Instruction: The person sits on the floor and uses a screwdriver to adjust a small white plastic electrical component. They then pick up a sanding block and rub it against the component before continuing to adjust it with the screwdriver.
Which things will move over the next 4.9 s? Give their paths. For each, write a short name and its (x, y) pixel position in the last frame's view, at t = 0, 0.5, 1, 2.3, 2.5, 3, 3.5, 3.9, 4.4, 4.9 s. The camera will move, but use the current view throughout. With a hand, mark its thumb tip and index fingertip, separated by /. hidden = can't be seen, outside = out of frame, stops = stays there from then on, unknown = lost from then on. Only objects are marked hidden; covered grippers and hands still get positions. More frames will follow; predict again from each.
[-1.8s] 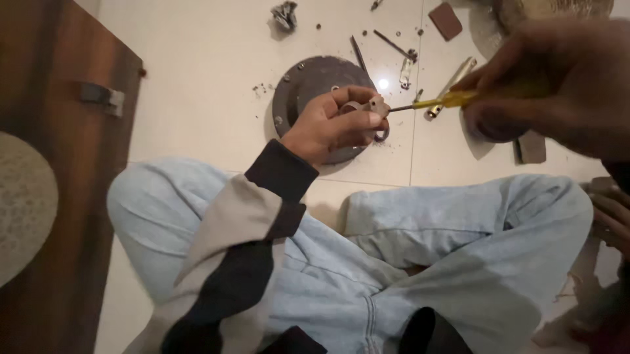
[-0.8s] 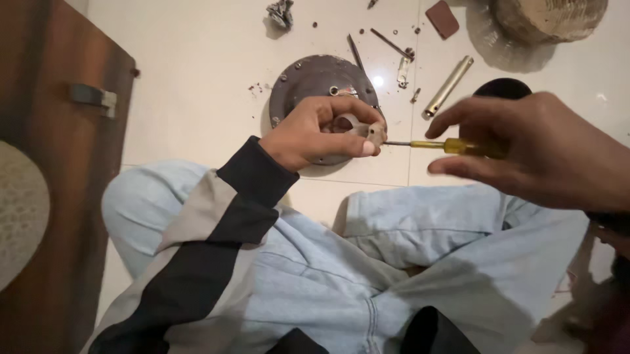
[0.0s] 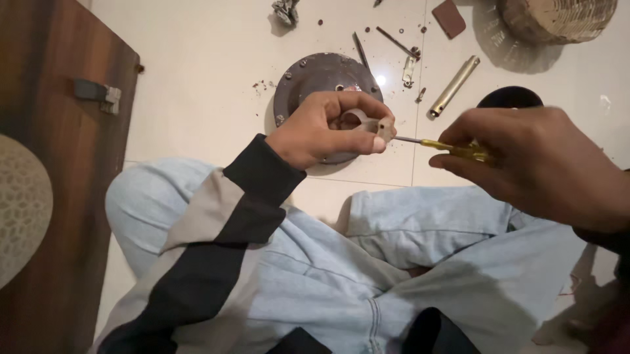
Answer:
yellow-handled screwdriver: (457, 149) (435, 157) (438, 143) (458, 147) (438, 142) (449, 153) (442, 143) (458, 146) (452, 134) (447, 121)
small white plastic electrical connector: (382, 128) (387, 140) (386, 129) (385, 131) (390, 133) (387, 126) (392, 131) (390, 123) (391, 127) (387, 119)
left hand: (375, 146)/(387, 119) (384, 157)/(394, 132) (379, 147)/(390, 121) (383, 145)/(391, 121) (386, 148)/(393, 124) (381, 143)/(389, 118) (390, 148)/(396, 123) (387, 141)/(397, 115) (382, 126)/(398, 110) (379, 103)/(386, 100)
right hand: (435, 169)/(453, 148) (444, 167)/(451, 160) (458, 171)/(451, 136) (455, 164)/(454, 141) (466, 158)/(441, 134) (430, 175)/(442, 155) (448, 168)/(445, 133) (445, 164)/(457, 149) (447, 147)/(456, 134) (438, 136)/(448, 114)

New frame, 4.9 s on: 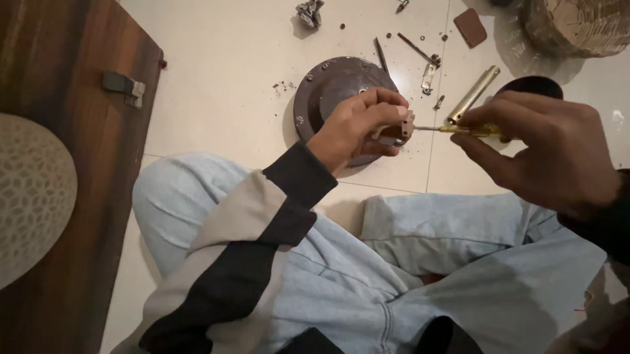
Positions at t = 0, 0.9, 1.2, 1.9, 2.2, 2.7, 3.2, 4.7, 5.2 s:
yellow-handled screwdriver: (469, 130) (436, 134) (426, 135) stops
small white plastic electrical connector: (405, 125) (401, 115) (399, 118) (382, 112) (393, 111) (386, 110) (407, 135) (436, 148) (421, 136)
left hand: (398, 109)/(404, 106) (382, 106)/(390, 102) (382, 106)/(396, 88) (375, 111)/(377, 103) (384, 110)/(387, 103) (378, 112)/(376, 107) (401, 137)/(398, 134) (432, 154)/(428, 148) (420, 142)/(417, 130)
right hand: (457, 144)/(468, 123) (415, 146)/(412, 137) (413, 133)/(412, 115) (390, 127)/(386, 105) (396, 117)/(392, 94) (412, 81)/(408, 73) (412, 9)/(407, 8) (412, 29)/(414, 24) (407, 22)/(417, 19)

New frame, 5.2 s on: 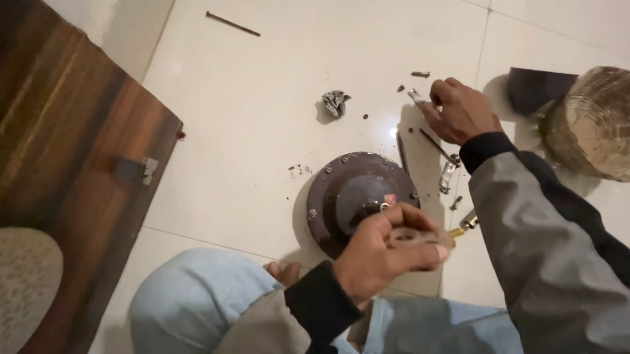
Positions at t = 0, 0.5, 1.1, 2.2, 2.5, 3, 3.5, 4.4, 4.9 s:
yellow-handled screwdriver: (457, 233) (457, 233) (457, 233) (457, 233) (457, 233) (457, 233) (457, 233) (457, 237) (551, 307)
small white plastic electrical connector: (437, 241) (409, 206) (413, 219) (419, 231) (412, 225) (407, 234) (401, 223) (396, 190) (404, 206)
brass-coloured metal pipe: (471, 219) (471, 219) (471, 219) (471, 219) (471, 219) (471, 219) (499, 200) (494, 202) (494, 202)
tiny screw: hidden (432, 185) (436, 220) (444, 236) (437, 231) hidden hidden hidden hidden
left hand: (437, 251)/(433, 230) (399, 211)/(407, 187) (401, 231)/(410, 202) (409, 251)/(405, 212) (401, 241)/(407, 204) (385, 242)/(408, 211) (379, 220)/(400, 207) (373, 190)/(392, 181) (387, 207)/(405, 193)
right hand: (425, 104)/(435, 102) (447, 193)/(439, 185) (453, 241)/(448, 221) (452, 244)/(457, 231) (448, 243)/(449, 228) (456, 209)/(447, 195) (462, 217)/(448, 195) (453, 231)/(451, 215) (508, 243)/(499, 217)

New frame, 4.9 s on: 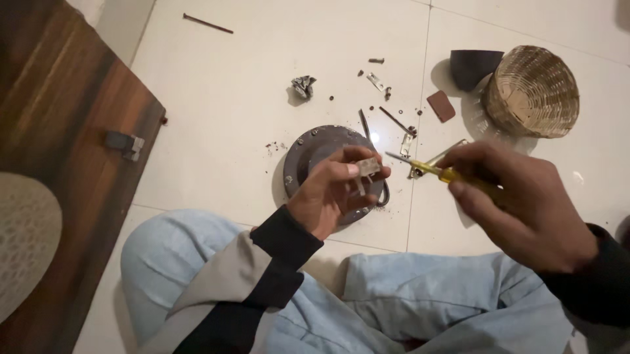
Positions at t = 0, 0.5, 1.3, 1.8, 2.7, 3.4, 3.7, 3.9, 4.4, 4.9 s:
yellow-handled screwdriver: (451, 176) hidden hidden hidden (461, 203) (463, 196) (476, 200) (464, 200) (466, 207) (475, 210)
small white plastic electrical connector: (368, 167) (374, 181) (377, 186) (378, 187) (382, 195) (382, 192) (385, 196) stops
left hand: (353, 168)/(369, 157) (358, 182)/(375, 164) (365, 182)/(383, 169) (367, 184)/(384, 172) (373, 194)/(385, 184) (373, 191)/(384, 181) (377, 193)/(387, 182) (377, 193)/(388, 183) (378, 196)/(386, 186) (378, 199)/(387, 188)
right hand: (454, 186)/(447, 168) (457, 218)/(460, 189) (461, 221)/(460, 195) (462, 219)/(454, 194) (439, 227)/(461, 209) (441, 222)/(451, 195) (439, 232)/(448, 194) (443, 229)/(461, 211) (443, 232)/(460, 208) (442, 237)/(457, 203)

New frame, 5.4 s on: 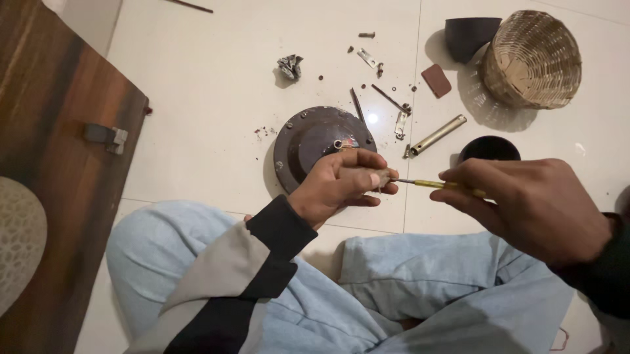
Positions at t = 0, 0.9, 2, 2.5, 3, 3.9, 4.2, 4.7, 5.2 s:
yellow-handled screwdriver: (453, 187) (459, 192) (446, 191) (442, 197) (455, 192) (445, 183) (442, 193) (467, 191) (458, 190)
right hand: (437, 207)/(454, 185) (449, 214)/(459, 186) (431, 211)/(448, 191) (437, 220)/(451, 194) (440, 209)/(468, 186) (445, 204)/(461, 184) (436, 200)/(468, 196) (449, 207)/(473, 188) (461, 221)/(460, 181)

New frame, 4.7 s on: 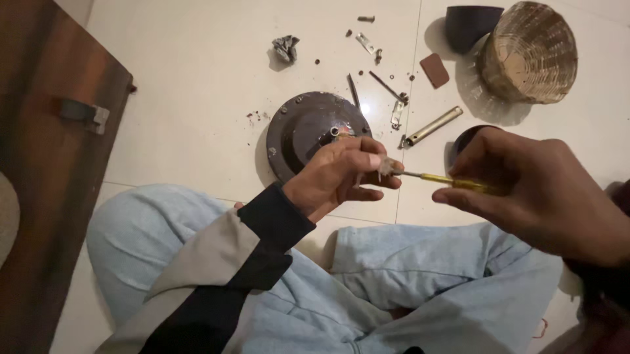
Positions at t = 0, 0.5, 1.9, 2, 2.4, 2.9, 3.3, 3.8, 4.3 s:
yellow-handled screwdriver: (461, 183) (452, 182) (455, 193) (439, 191) (472, 191) (474, 191) (471, 195) (473, 191) (474, 190)
small white plastic electrical connector: (386, 166) (385, 165) (384, 173) (385, 172) (394, 166) (392, 168) (394, 171) (401, 172) (404, 170)
left hand: (374, 158)/(383, 157) (373, 157)/(382, 156) (374, 165)/(375, 163) (375, 165)/(376, 163) (381, 161)/(383, 158) (378, 157)/(393, 152) (379, 161)/(396, 153) (382, 159)/(408, 153) (387, 153)/(416, 168)
right hand: (442, 199)/(467, 180) (454, 213)/(455, 173) (441, 210)/(467, 193) (445, 203)/(470, 205) (454, 210)/(467, 184) (476, 207)/(488, 179) (471, 210)/(489, 183) (490, 242)/(486, 180) (480, 221)/(484, 185)

